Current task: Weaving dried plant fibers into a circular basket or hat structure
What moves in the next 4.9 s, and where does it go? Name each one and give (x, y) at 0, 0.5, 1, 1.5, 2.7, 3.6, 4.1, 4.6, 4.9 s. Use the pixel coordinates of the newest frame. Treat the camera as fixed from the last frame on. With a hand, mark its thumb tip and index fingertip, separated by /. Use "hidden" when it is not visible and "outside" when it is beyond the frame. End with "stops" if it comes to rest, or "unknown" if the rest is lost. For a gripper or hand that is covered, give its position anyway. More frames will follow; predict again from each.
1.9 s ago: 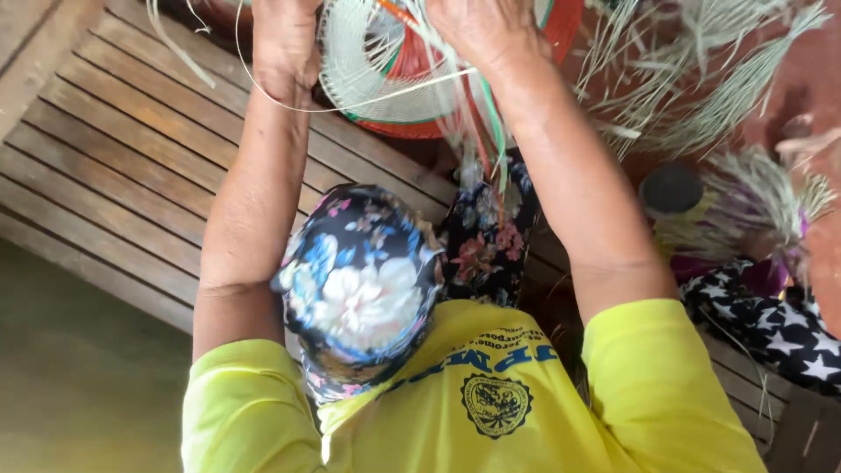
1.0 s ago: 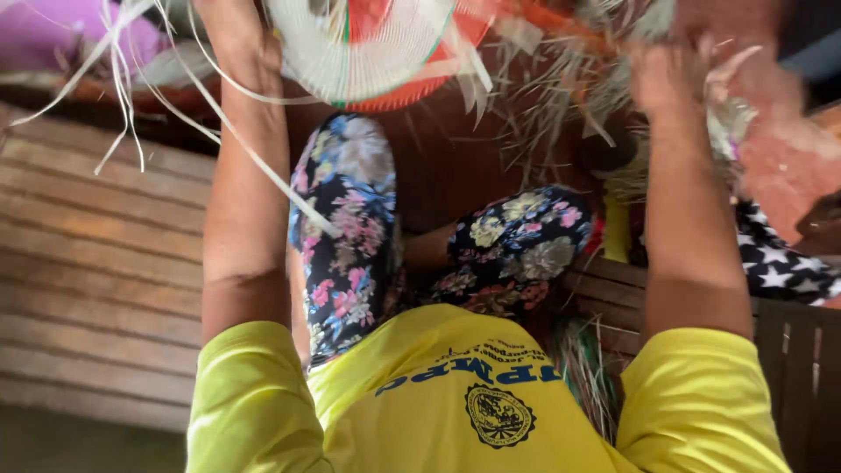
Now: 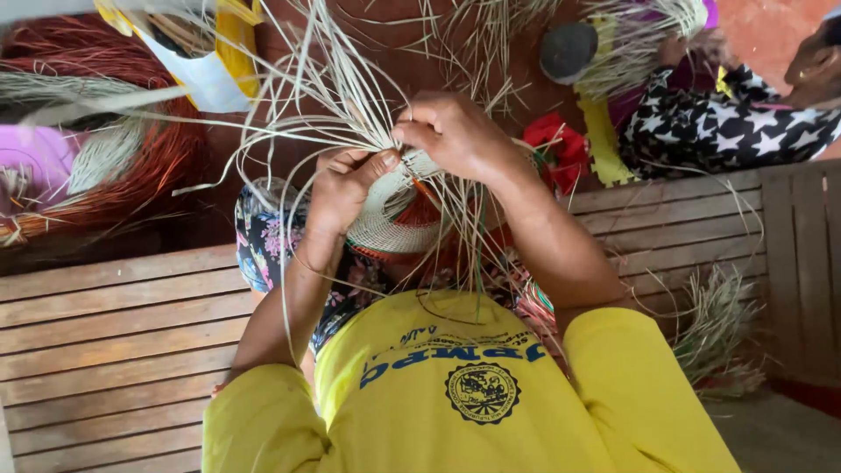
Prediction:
round woven fiber piece, cream with red and green, with loose strands: (414, 204) (445, 209) (447, 215) (409, 210) (408, 212) (404, 211) (429, 191) stops
left hand: (395, 159)/(394, 153) (389, 185)/(389, 181) (405, 201)/(410, 201) (378, 174)/(360, 178) (385, 198)/(379, 197) (374, 193)/(373, 184) (348, 161)/(348, 174) (350, 164)/(349, 168) (360, 150)/(358, 146)
right hand: (400, 137)/(407, 142) (437, 164)/(439, 164) (401, 134)/(392, 147) (413, 153)/(406, 167) (421, 154)/(432, 158) (364, 111)/(374, 118) (358, 185)/(336, 183) (354, 181)/(339, 178) (372, 163)/(358, 163)

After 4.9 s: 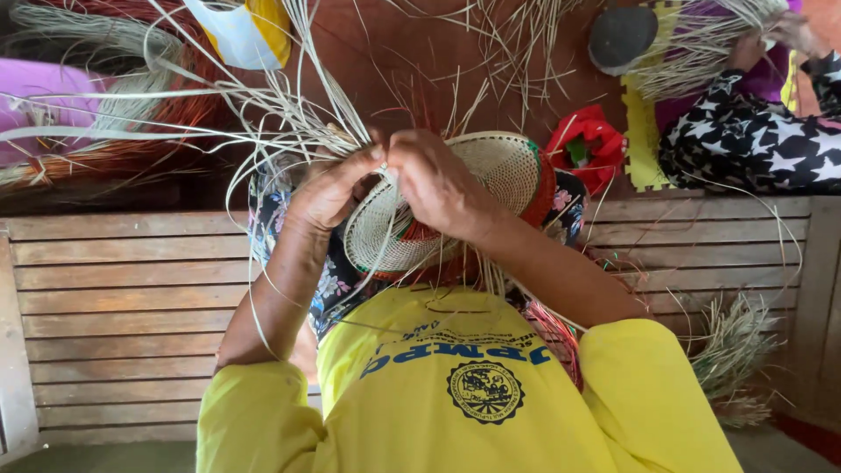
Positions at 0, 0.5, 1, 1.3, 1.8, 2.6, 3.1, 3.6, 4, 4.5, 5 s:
round woven fiber piece, cream with red and green, with loose strands: (449, 200) (441, 219) (436, 210) (435, 209) (437, 219) (425, 208) (428, 205) (430, 219) (427, 215) (423, 219) (420, 217)
left hand: (384, 147)/(383, 140) (392, 206)/(393, 178) (367, 166)/(364, 187) (343, 146)/(351, 169) (372, 205)/(371, 179) (318, 141)/(340, 173) (325, 145)/(333, 149) (352, 191)/(344, 172) (307, 152)/(328, 162) (320, 174)/(329, 169) (320, 163)/(326, 182)
right hand: (396, 165)/(381, 165) (384, 138)/(370, 141) (383, 178)/(357, 182) (348, 192)/(332, 184) (359, 153)/(350, 161) (339, 188)/(320, 174) (355, 148)/(335, 150) (340, 140)/(338, 133) (325, 197)/(306, 192) (334, 151)/(318, 145) (333, 182)/(310, 178)

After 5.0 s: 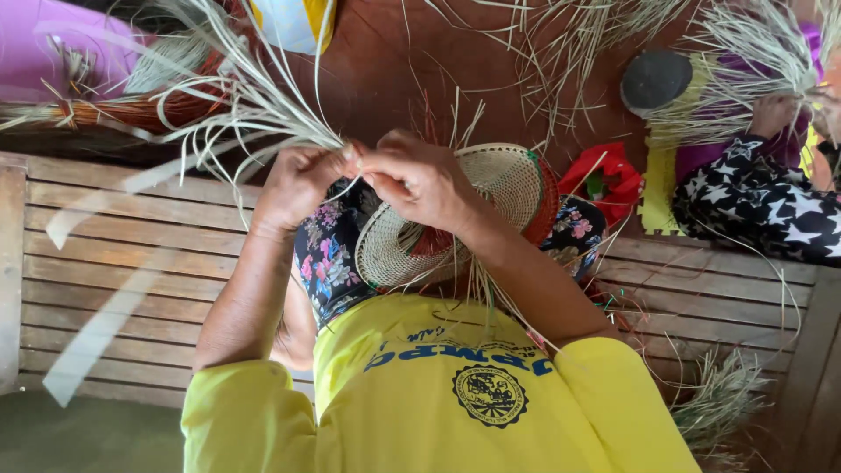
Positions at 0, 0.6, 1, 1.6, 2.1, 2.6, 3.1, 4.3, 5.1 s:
left hand: (366, 148)/(365, 168) (361, 149)/(376, 159) (365, 172)/(361, 161) (342, 135)/(344, 152) (358, 136)/(357, 139) (366, 146)/(364, 144) (376, 148)/(373, 146) (371, 145)/(373, 140) (361, 125)/(379, 147)
right hand: (375, 168)/(355, 160) (389, 137)/(375, 130) (379, 140)/(375, 130) (341, 171)/(325, 167) (393, 178)/(400, 179) (391, 172)/(401, 180) (390, 172)/(403, 189) (382, 177)/(391, 172) (416, 103)/(420, 102)

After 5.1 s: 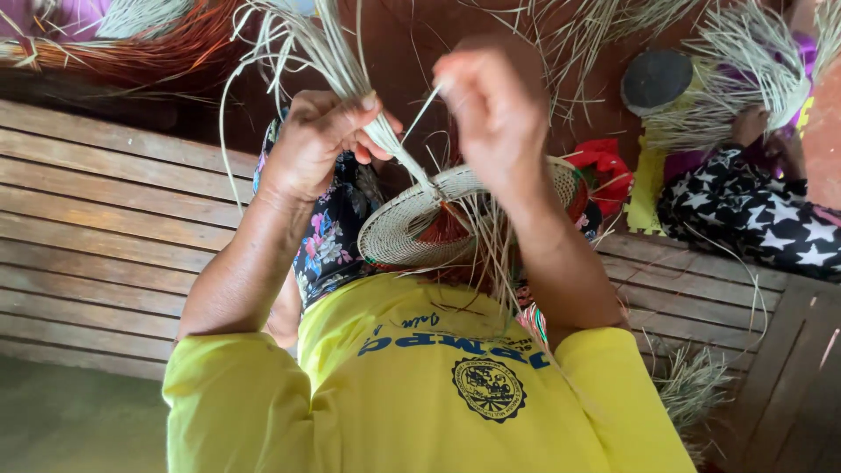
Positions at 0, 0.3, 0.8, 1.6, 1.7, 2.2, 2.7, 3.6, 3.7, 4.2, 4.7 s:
round woven fiber piece, cream with red and green, with loose strands: (463, 213) (474, 208) (457, 204) (469, 191) (469, 191) (426, 110) (421, 90) (482, 184) (490, 188) (513, 171) (501, 181)
left hand: (377, 98)/(392, 123) (385, 140)/(404, 117) (420, 177)/(426, 155) (418, 202)/(419, 163) (417, 198)/(417, 162) (350, 164)/(322, 135) (379, 178)/(356, 154) (408, 198)/(393, 182) (426, 206)/(419, 172) (447, 202)/(428, 160) (441, 206)/(425, 175)
right hand: (440, 79)/(444, 79) (463, 58)/(464, 56) (495, 146)/(498, 128) (432, 203)/(443, 200) (431, 201)/(440, 204) (502, 233)/(499, 230) (471, 191)/(469, 162) (535, 134)/(523, 115) (534, 129)/(525, 108) (471, 214)/(487, 189) (478, 216)/(479, 212)

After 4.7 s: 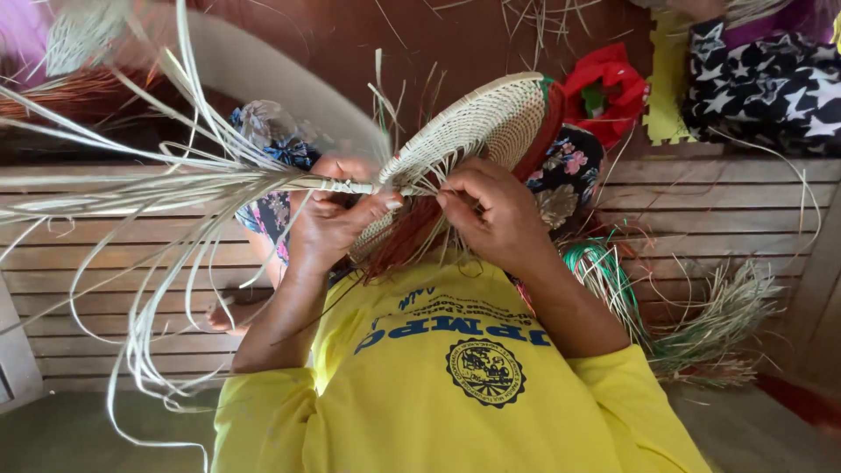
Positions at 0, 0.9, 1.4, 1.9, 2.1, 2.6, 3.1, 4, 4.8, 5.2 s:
left hand: (397, 194)/(371, 164) (401, 196)/(376, 161) (387, 188)/(363, 158) (403, 208)/(382, 178) (405, 207)/(384, 180) (407, 208)/(387, 184) (397, 207)/(377, 182) (399, 216)/(376, 188) (397, 211)/(372, 181) (413, 224)/(387, 190)
right hand: (440, 196)/(440, 192) (431, 185)/(431, 182) (419, 181)/(422, 170) (426, 191)/(426, 184) (428, 193)/(429, 189) (442, 203)/(449, 203) (450, 196)/(445, 193) (440, 205)/(443, 207) (430, 193)/(429, 180) (427, 206)/(433, 195)

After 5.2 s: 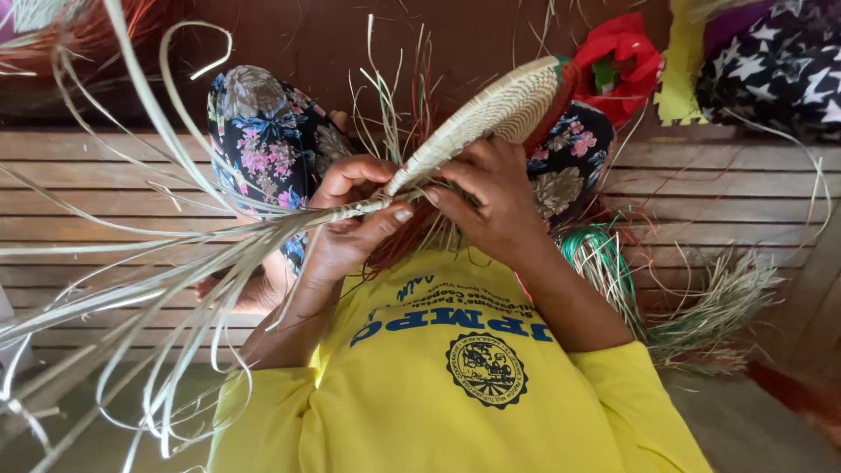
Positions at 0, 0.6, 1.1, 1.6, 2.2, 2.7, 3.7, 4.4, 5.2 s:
round woven fiber piece, cream with red and green, with loose strands: (473, 131) (476, 134) (449, 126) (440, 122) (439, 122) (457, 133) (457, 131) (469, 141) (459, 137)
left hand: (410, 211)/(383, 173) (402, 205)/(381, 171) (370, 170)/(336, 146) (370, 162)/(335, 139) (357, 162)/(332, 138) (391, 196)/(365, 159) (396, 187)/(371, 153) (399, 209)/(381, 186) (387, 174)/(379, 145)
right hand: (426, 193)/(432, 181) (436, 190)/(436, 184) (409, 164)/(412, 160) (401, 156)/(404, 150) (411, 166)/(423, 166) (432, 189)/(441, 187) (430, 176)/(442, 183) (419, 192)/(425, 183) (434, 181)/(424, 165)

